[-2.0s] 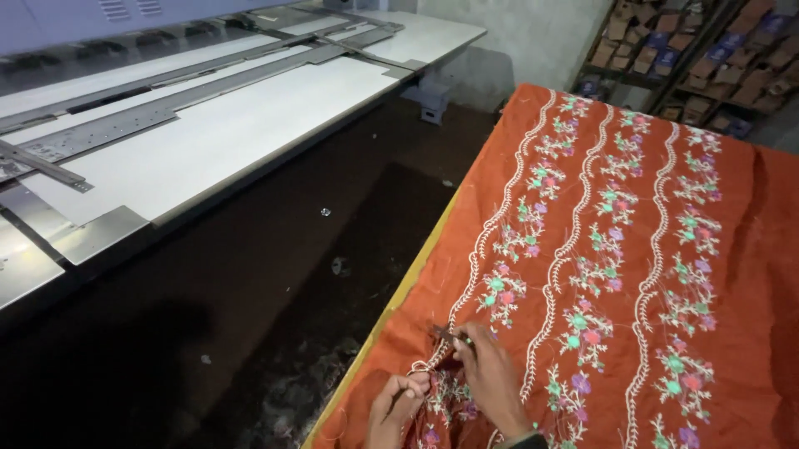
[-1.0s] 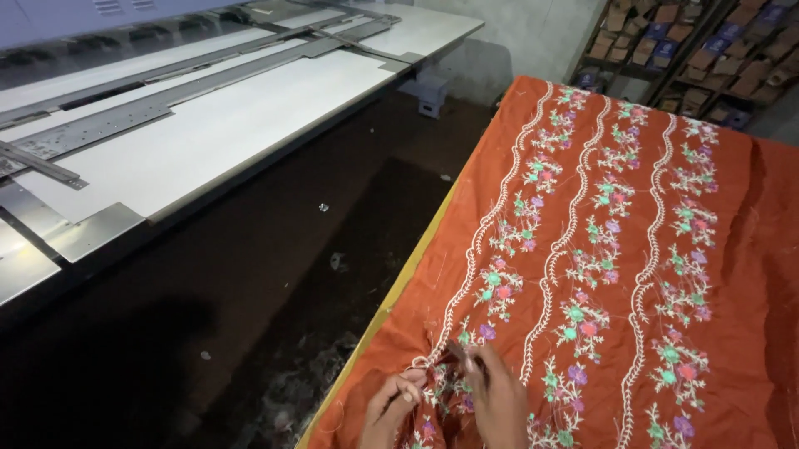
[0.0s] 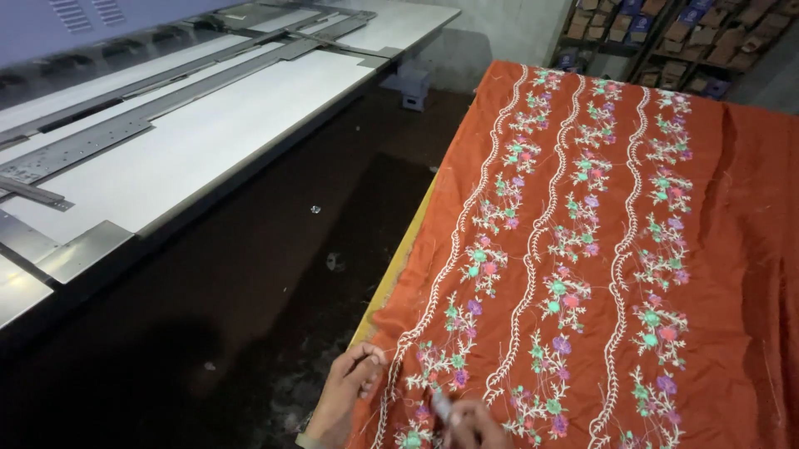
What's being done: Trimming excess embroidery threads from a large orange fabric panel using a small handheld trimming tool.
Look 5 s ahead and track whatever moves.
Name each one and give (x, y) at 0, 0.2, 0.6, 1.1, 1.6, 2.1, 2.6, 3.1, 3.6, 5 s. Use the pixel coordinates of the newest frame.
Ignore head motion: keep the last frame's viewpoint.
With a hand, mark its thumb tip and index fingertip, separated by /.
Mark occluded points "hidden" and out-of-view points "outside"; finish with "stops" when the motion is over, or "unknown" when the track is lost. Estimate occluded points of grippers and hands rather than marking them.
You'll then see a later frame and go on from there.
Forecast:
small metal thread snips: (443, 408) (479, 359) (485, 366) (520, 403) (522, 421) (521, 421) (519, 419) (484, 399) (440, 319) (417, 381)
orange embroidered fabric panel: (587, 256) (594, 256) (593, 269) (593, 269) (593, 269) (593, 269) (593, 269) (593, 269) (584, 261) (646, 286)
left hand: (377, 354)/(382, 365) (354, 354)/(357, 354) (229, 348)/(230, 341) (411, 382)/(415, 366) (238, 366)/(243, 339) (221, 363)/(216, 325) (303, 392)/(301, 395) (397, 361)/(406, 355) (400, 356)/(402, 356) (380, 367)/(388, 369)
right hand: (462, 401)/(452, 412) (488, 363)/(478, 374) (495, 363)/(485, 370) (528, 417)/(520, 422) (528, 431)/(520, 431) (532, 431)/(526, 435) (529, 429)/(525, 435) (491, 404)/(483, 410) (445, 324)/(446, 339) (425, 376)/(427, 388)

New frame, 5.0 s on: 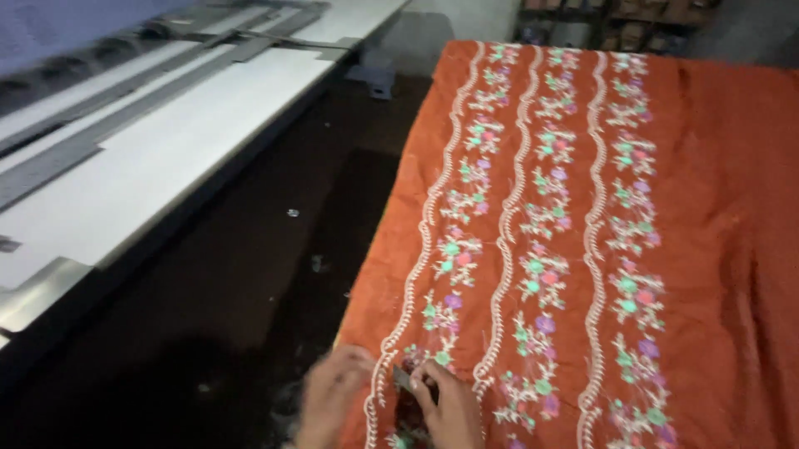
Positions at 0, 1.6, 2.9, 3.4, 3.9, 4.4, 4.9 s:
small metal thread snips: (406, 380) (538, 399) (546, 310) (537, 315) (535, 318) (535, 318) (507, 422)
left hand: (366, 372)/(374, 373) (493, 415)/(501, 422) unknown
right hand: (413, 375)/(417, 385) (549, 414)/(540, 412) (555, 328)/(548, 326) (548, 331)/(541, 330) (547, 332)/(540, 329) (547, 333)/(541, 332) (519, 431)/(516, 440)

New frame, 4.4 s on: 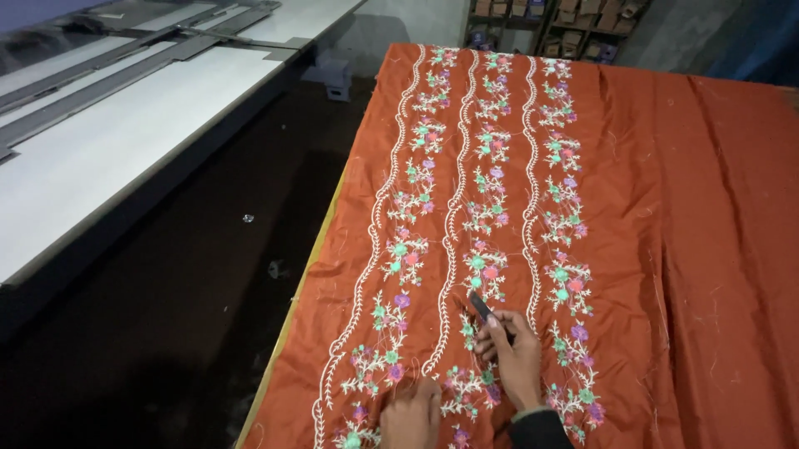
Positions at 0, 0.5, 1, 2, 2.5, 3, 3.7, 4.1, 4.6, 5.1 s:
small metal thread snips: (481, 307) (458, 409) outside outside outside outside (534, 435) (531, 435) outside outside
orange embroidered fabric panel: (543, 247) (543, 247) (543, 247) (583, 320) (590, 289) (578, 275) (573, 275) (570, 273) (562, 271) (562, 271)
left hand: (434, 398)/(427, 397) (415, 394)/(419, 399) (321, 363)/(323, 358) (296, 415)/(300, 436) outside/(361, 424) outside outside outside outside outside
right hand: (491, 321)/(486, 320) (469, 416)/(467, 425) outside outside unknown

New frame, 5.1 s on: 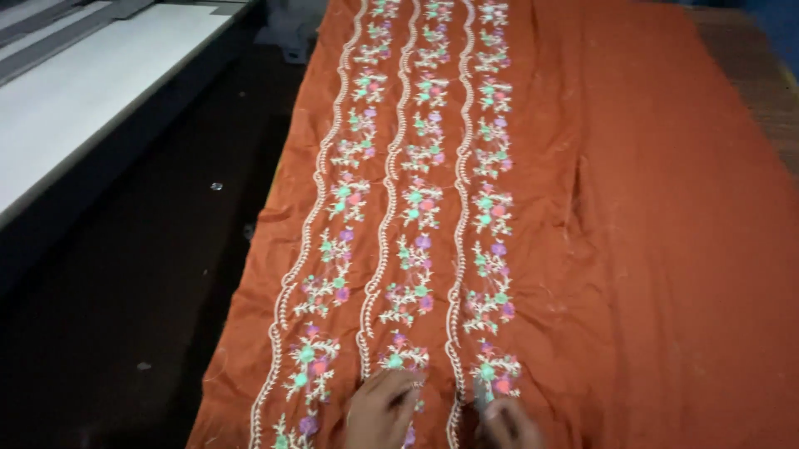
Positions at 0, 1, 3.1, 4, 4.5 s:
small metal thread snips: (483, 397) (514, 371) (508, 256) (513, 279) (474, 306)
orange embroidered fabric panel: (506, 210) (506, 210) hidden (492, 183) (498, 180)
left hand: (413, 385)/(422, 380) (461, 350)/(462, 349) unknown
right hand: (507, 402)/(502, 409) (516, 375)/(511, 386) (519, 265)/(510, 261) (519, 289)/(515, 296) (486, 316)/(485, 324)

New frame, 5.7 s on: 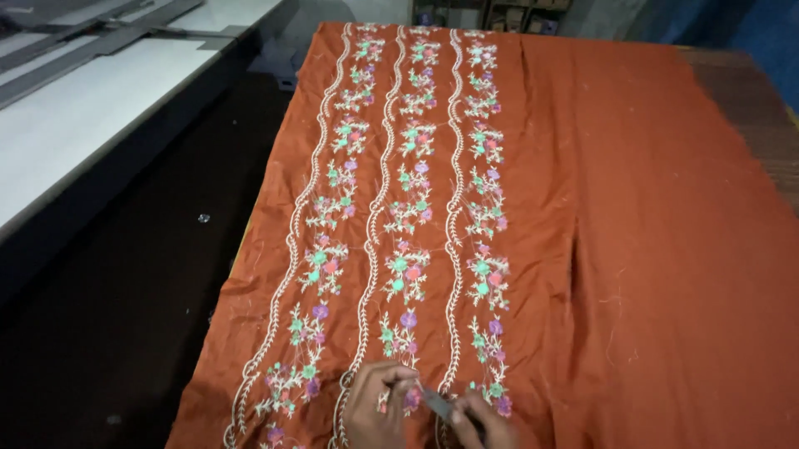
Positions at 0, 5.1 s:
left hand: (408, 378)/(412, 377) (319, 448)/(324, 433)

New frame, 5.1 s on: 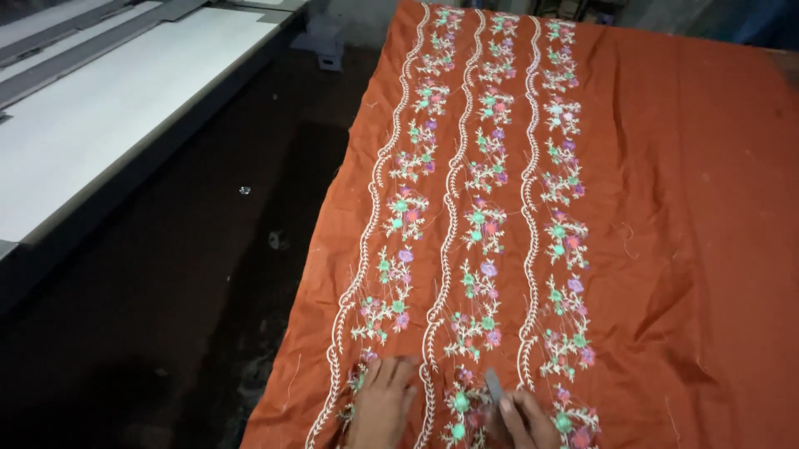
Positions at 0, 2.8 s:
orange embroidered fabric panel: (549, 231) (505, 198)
left hand: (407, 388)/(413, 375) (348, 310)/(350, 319)

